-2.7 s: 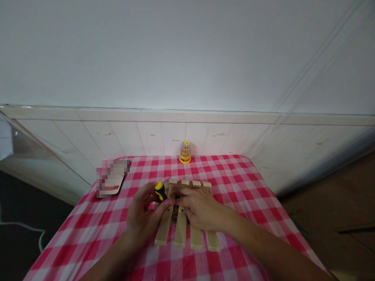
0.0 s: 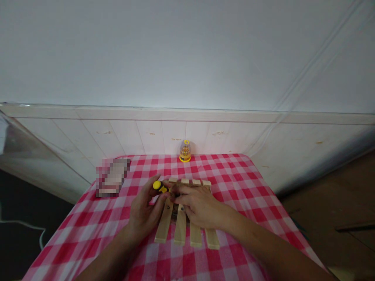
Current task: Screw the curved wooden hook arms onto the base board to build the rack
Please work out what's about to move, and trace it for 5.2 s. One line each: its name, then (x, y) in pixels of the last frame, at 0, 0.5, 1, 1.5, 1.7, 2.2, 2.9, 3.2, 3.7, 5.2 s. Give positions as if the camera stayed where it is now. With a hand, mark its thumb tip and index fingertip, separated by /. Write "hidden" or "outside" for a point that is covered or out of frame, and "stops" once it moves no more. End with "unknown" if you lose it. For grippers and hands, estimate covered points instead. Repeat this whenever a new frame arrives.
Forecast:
left hand: (163, 193)/(158, 177) (165, 195)/(155, 178) (167, 195)/(156, 179) (168, 197)/(160, 183) (167, 197)/(162, 181) (163, 193)/(156, 176) (167, 189)/(160, 185) (167, 189)/(163, 186) (165, 190)/(164, 184) (168, 196)/(168, 194)

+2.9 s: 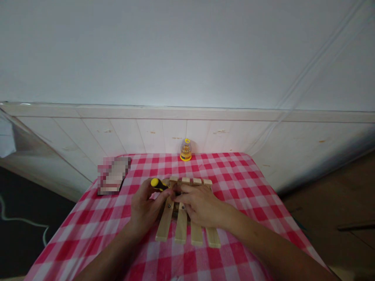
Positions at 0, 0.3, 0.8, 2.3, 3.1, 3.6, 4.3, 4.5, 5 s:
left hand: (168, 188)/(161, 183) (168, 188)/(164, 185) (166, 188)/(165, 182) (169, 195)/(169, 192) (167, 189)/(165, 185) (166, 190)/(168, 181) (165, 194)/(160, 189) (167, 194)/(161, 190) (168, 196)/(167, 190)

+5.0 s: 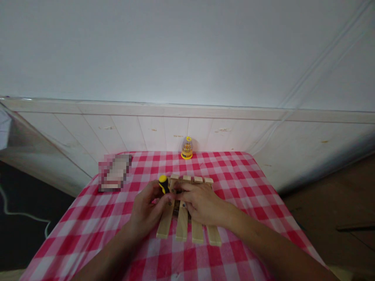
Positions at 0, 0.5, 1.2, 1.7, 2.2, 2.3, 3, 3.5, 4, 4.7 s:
left hand: (169, 193)/(168, 188) (167, 192)/(170, 184) (170, 186)/(165, 181) (169, 187)/(169, 181) (168, 191)/(165, 184) (169, 193)/(166, 188) (172, 194)/(168, 188) (169, 194)/(172, 190) (167, 186)/(165, 180) (172, 187)/(166, 181)

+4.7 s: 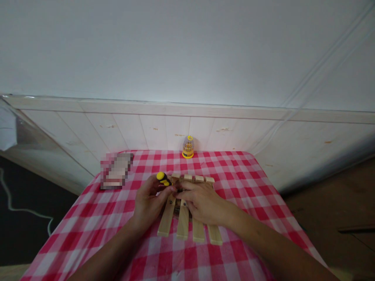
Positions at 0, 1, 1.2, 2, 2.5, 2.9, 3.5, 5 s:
yellow and black screwdriver: (166, 181) (164, 182) (166, 182) (167, 186) (170, 189) (166, 188) (161, 178) (163, 183)
left hand: (173, 186)/(167, 179) (170, 188)/(167, 184) (171, 190)/(164, 182) (172, 193)/(166, 179) (173, 197)/(168, 179) (170, 195)/(167, 176) (168, 183)/(157, 166) (171, 191)/(168, 182)

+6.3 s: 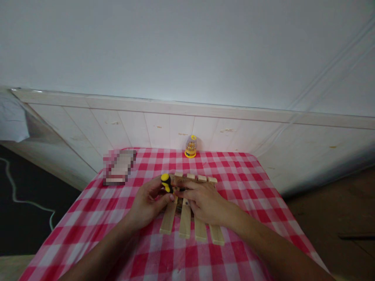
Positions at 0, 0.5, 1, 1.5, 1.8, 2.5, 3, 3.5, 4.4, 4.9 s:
yellow and black screwdriver: (168, 185) (164, 176) (165, 178) (169, 181) (166, 180) (170, 182) (172, 183) (168, 183) (167, 179) (167, 178)
left hand: (176, 194)/(175, 184) (175, 182)/(169, 176) (178, 184)/(169, 180) (177, 188)/(177, 180) (174, 185)/(174, 179) (178, 194)/(175, 187) (179, 195)/(175, 188) (177, 194)/(177, 186) (176, 184)/(174, 177) (175, 183)/(176, 179)

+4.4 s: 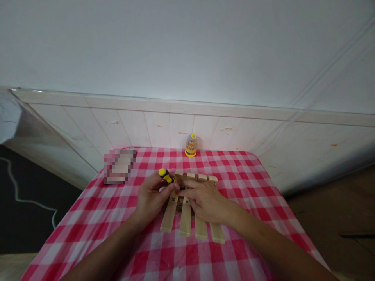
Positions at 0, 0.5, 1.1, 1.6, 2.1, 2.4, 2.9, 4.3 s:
yellow and black screwdriver: (168, 178) (168, 177) (165, 178) (168, 178) (173, 184) (172, 183) (164, 175) (166, 179)
left hand: (177, 183)/(174, 176) (175, 182)/(176, 178) (172, 182)/(174, 176) (176, 190)/(174, 183) (179, 194)/(176, 187) (177, 193)/(177, 190) (174, 181)/(171, 178) (173, 184)/(174, 180)

